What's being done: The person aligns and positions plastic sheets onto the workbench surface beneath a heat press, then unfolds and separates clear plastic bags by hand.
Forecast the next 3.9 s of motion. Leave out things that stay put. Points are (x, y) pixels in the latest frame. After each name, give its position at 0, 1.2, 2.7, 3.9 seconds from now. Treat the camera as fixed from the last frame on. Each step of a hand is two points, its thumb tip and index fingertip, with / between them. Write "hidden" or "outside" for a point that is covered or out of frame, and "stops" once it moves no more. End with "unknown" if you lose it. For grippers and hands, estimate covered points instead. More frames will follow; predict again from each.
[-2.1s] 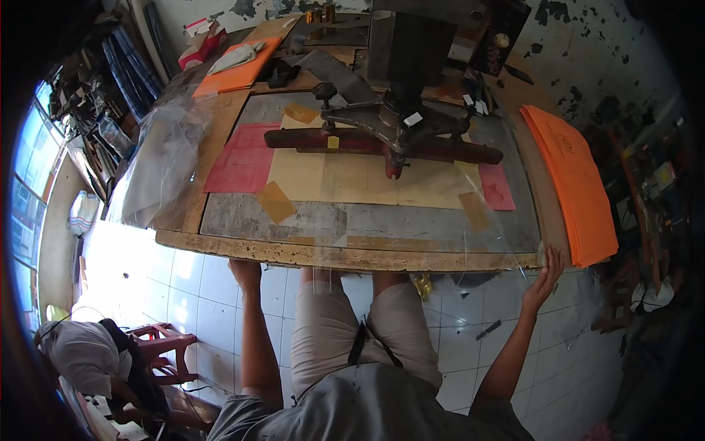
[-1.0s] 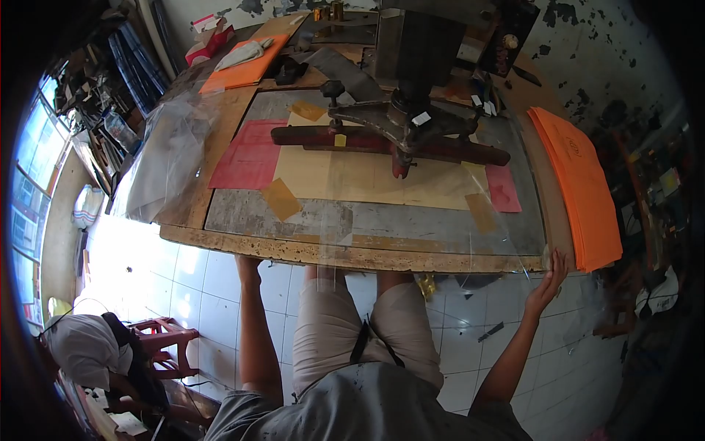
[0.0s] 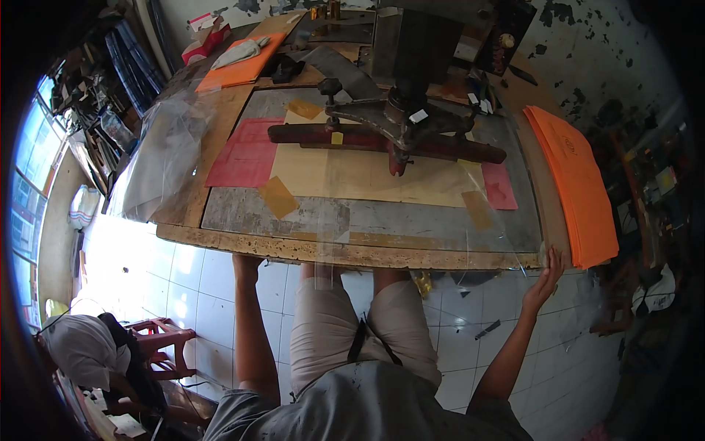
clear plastic sleeve: (405, 220) (401, 221) (423, 235) (381, 249)
left hand: (259, 242)/(252, 232) (347, 200)/(344, 177) (351, 236)/(334, 199) (247, 240)/(227, 223)
right hand: (549, 268)/(552, 248) (459, 201)/(462, 180) (526, 268)/(520, 269) (528, 259)/(515, 262)

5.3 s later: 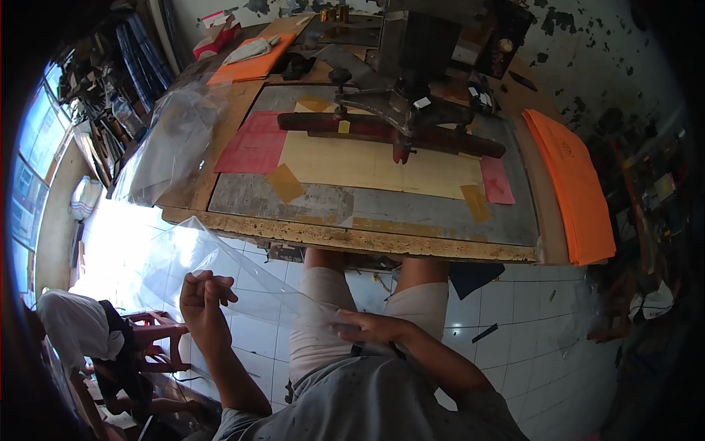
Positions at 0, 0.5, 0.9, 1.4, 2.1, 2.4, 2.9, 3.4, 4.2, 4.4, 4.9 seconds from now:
clear plastic sleeve: (248, 281) (222, 281) (242, 287) (308, 311) (355, 311) (363, 309) (368, 292) (384, 268) (397, 261) (397, 264) (382, 293)
left hand: (208, 280)/(208, 274) (175, 291)/(169, 280) (199, 267)/(179, 273) (327, 299)/(314, 290) (332, 294)/(330, 285) (342, 287)/(330, 279) (321, 273)/(297, 249) (297, 200)/(304, 191) (304, 170)/(306, 170) (314, 191)/(311, 193) (306, 243)/(304, 242)
right hand: (339, 332)/(323, 320) (341, 308)/(330, 294) (421, 334)/(412, 323) (329, 325)/(327, 283) (373, 271)/(377, 261) (385, 263)/(387, 260) (459, 205)/(446, 207) (507, 185)/(493, 185) (504, 185)/(491, 183) (495, 194)/(483, 192) (456, 238)/(457, 235)

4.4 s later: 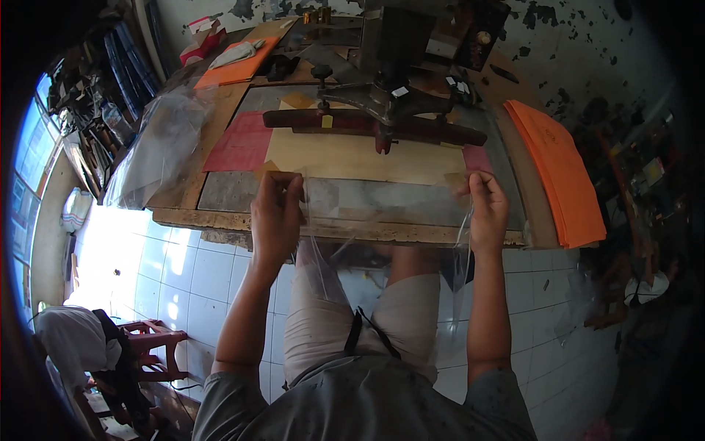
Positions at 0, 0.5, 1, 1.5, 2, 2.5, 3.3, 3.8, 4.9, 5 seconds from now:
clear plastic sleeve: (383, 248) (371, 280) (375, 285) (376, 286) (382, 277) (381, 275) (371, 264) (368, 260) (370, 247) (371, 246)
left hand: (299, 180)/(296, 183) (294, 236)/(292, 234) (288, 207)/(286, 207) (295, 208)/(301, 204) (299, 201)/(303, 194) (299, 200)/(303, 193) (294, 201)/(298, 196) (292, 197)/(292, 190) (296, 191)/(288, 188) (297, 188)/(290, 184)
right hand: (476, 176)/(464, 176) (441, 223)/(443, 220) (460, 213)/(452, 214) (477, 208)/(467, 210) (491, 202)/(479, 205) (490, 200)/(476, 203) (482, 200)/(472, 201) (476, 199)/(468, 202) (456, 193)/(452, 195) (453, 189)/(450, 191)

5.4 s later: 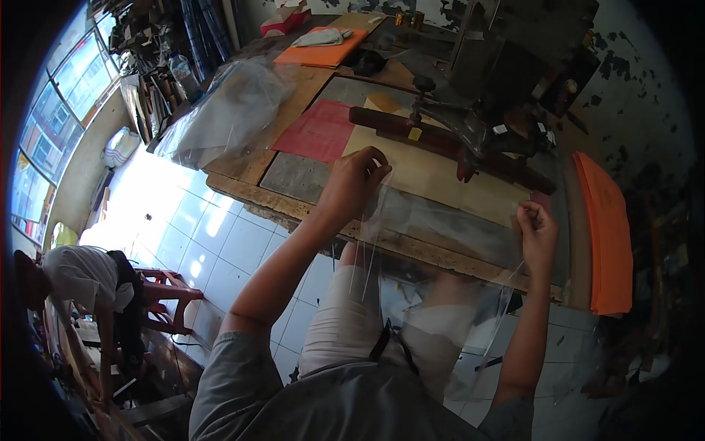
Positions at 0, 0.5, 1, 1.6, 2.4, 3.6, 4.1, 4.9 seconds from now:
clear plastic sleeve: (435, 270) (436, 256) (441, 239) (445, 225) (453, 212) (460, 215) (455, 213) (449, 220)
left hand: (387, 169)/(380, 162) (389, 169)/(387, 166) (385, 178)/(390, 169) (390, 170)/(398, 157) (393, 166)/(404, 152) stops
right hand: (520, 207)/(520, 207) (504, 204)/(508, 201) (510, 212)/(506, 203) (511, 206)/(506, 193) (514, 200)/(511, 188) stops

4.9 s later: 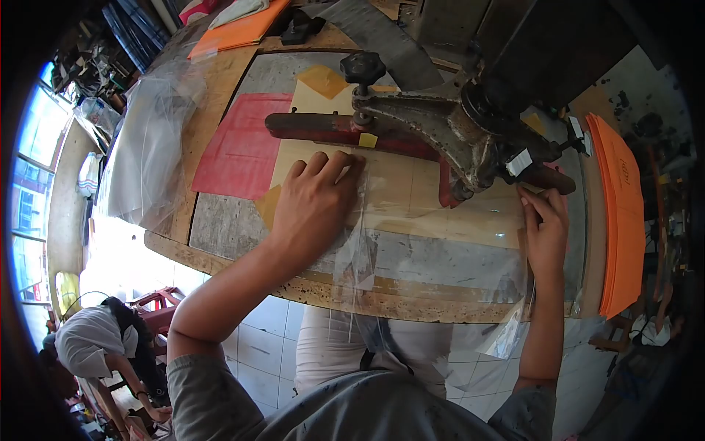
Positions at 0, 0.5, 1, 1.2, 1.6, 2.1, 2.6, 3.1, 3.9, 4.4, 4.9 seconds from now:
clear plastic sleeve: (432, 259) (436, 262) (437, 257) (435, 256) (435, 255) (432, 255) (434, 254) (434, 254) (437, 251) (437, 252) (436, 244)
left hand: (346, 191)/(357, 159) (282, 85)/(276, 69) (326, 85)/(326, 66) (328, 93)/(321, 65) (315, 77)/(305, 49) (310, 70)/(314, 68) (304, 85)/(306, 81) (323, 85)/(332, 82) (336, 90)/(348, 85) (331, 103)/(330, 91) (282, 82)/(289, 74)
right hand: (526, 203)/(523, 189) (532, 226)/(531, 207) (532, 245)/(535, 226) stops

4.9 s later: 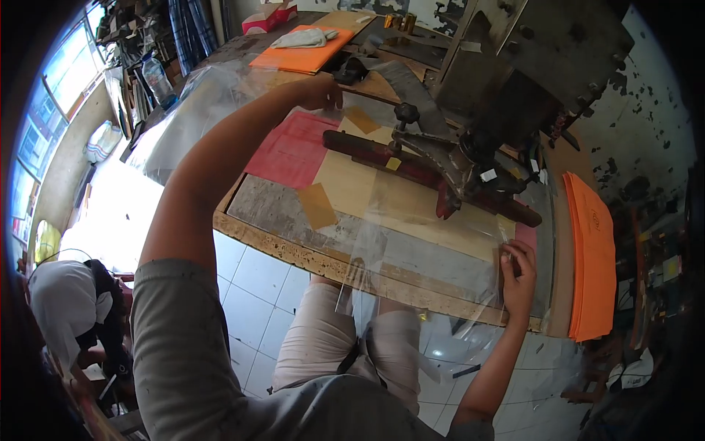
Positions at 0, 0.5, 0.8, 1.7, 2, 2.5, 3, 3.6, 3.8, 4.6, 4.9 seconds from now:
left hand: (332, 111)/(337, 107) (325, 246)/(315, 197) (319, 268)/(305, 228) (315, 269)/(295, 251) stops
right hand: (505, 257)/(505, 247) (516, 262)/(522, 247) (510, 317)/(522, 299) (495, 329)/(519, 315) stops

